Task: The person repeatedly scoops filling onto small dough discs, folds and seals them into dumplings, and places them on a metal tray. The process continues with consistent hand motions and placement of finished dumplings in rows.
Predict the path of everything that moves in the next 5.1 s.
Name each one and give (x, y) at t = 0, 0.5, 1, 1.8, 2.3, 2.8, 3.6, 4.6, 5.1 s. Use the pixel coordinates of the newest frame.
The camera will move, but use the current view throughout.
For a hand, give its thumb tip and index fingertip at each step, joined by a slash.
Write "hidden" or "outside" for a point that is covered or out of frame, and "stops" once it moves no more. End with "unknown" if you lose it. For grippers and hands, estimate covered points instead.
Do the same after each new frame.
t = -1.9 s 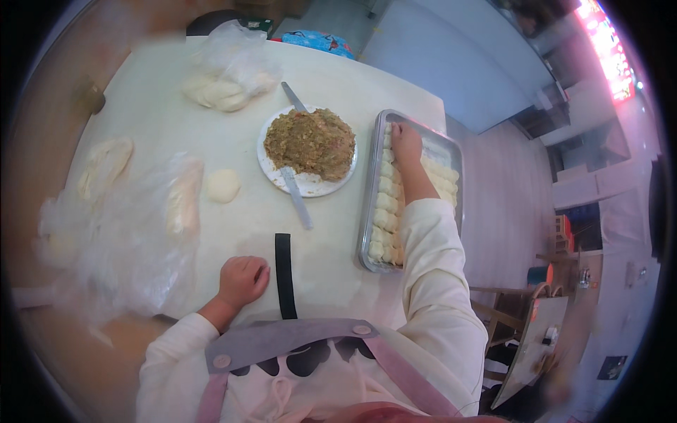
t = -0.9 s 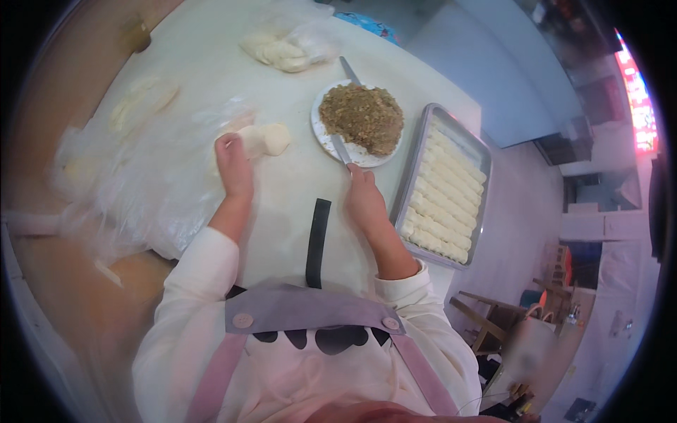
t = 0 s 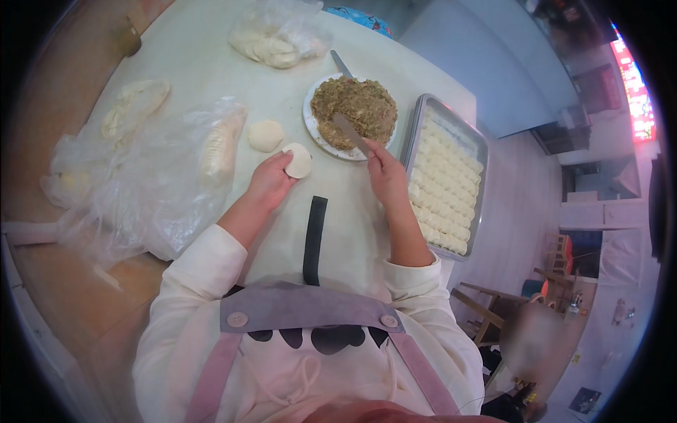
metal filling spatula: (351, 133) (357, 152) (330, 170) (354, 156) hidden hidden hidden hidden (353, 165)
round dough wrapper for a dumpling: (297, 161) (321, 159) (317, 154) (310, 142) (340, 168) (349, 251) (382, 333) (351, 293) (366, 224)
left hand: (287, 152)/(297, 150) (312, 146)/(320, 146) (303, 146)/(313, 144) (297, 126)/(313, 125) (329, 151)/(344, 150) (359, 242)/(364, 218) (381, 300)/(418, 285) (346, 294)/(396, 254) (356, 239)/(342, 217)
right hand: (370, 156)/(366, 142) (376, 176)/(370, 162) (353, 198)/(346, 183) (367, 179)/(365, 165) (343, 188)/(347, 184) (372, 234)/(381, 228) (415, 316)/(408, 272) (361, 275)/(335, 238) (392, 204)/(372, 195)

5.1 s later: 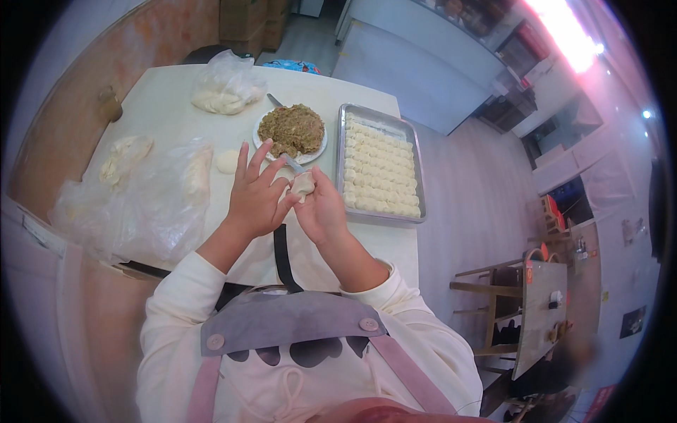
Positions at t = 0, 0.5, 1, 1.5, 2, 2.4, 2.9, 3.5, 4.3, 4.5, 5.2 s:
round dough wrapper for a dumpling: (303, 185) (289, 176) (304, 188) (303, 186) (303, 182) (363, 119) hidden hidden hidden hidden hidden
round dough wrapper for a dumpling: hidden hidden hidden hidden hidden hidden hidden (216, 169) (268, 175) (269, 175) (269, 185)
round dough wrapper: hidden hidden hidden hidden hidden hidden (229, 170) (216, 172) (249, 181) (229, 180) (230, 160)
left hand: (296, 193)/(284, 184) (270, 167)/(277, 181) (287, 183)/(290, 213) (315, 205)/(315, 179) (304, 199)/(296, 175) (242, 175)/(230, 155) (238, 173)/(229, 162) (206, 171)/(205, 170) (229, 174)/(235, 169) (213, 172)/(222, 163) (256, 176)/(267, 176)
right hand: (319, 169)/(303, 166) (302, 177)/(293, 174) (307, 189)/(311, 194) (315, 190)/(316, 185) (309, 172)/(308, 175) (368, 113)/(369, 120) (360, 118)/(363, 121) (332, 149)/(332, 143) (284, 165)/(272, 166) (282, 160)/(269, 159) (315, 181)/(311, 169)

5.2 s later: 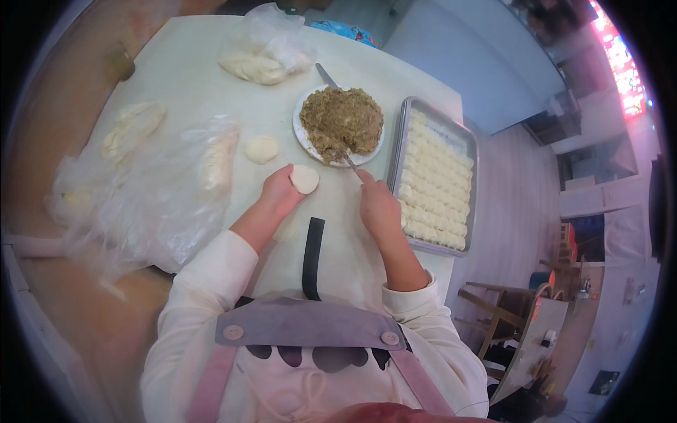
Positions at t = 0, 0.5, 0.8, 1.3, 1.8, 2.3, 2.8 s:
metal filling spatula: (350, 163) (325, 180) (327, 172) hidden hidden hidden hidden
round dough wrapper for a dumpling: (305, 179) (309, 166) (313, 163) (303, 155) (336, 175) (347, 246) (351, 279)
left hand: (291, 166)/(304, 167) (297, 157)/(307, 154) (296, 151)/(311, 149) (288, 143)/(302, 140) (323, 162)/(339, 155) (350, 251)/(364, 231) (385, 297)/(398, 267)
right hand: (363, 190)/(360, 173) (344, 206)/(338, 189) (353, 188)/(344, 179) (355, 190)/(354, 175) (340, 194)/(340, 188) (364, 244)/(375, 235) (375, 273)/(377, 260)

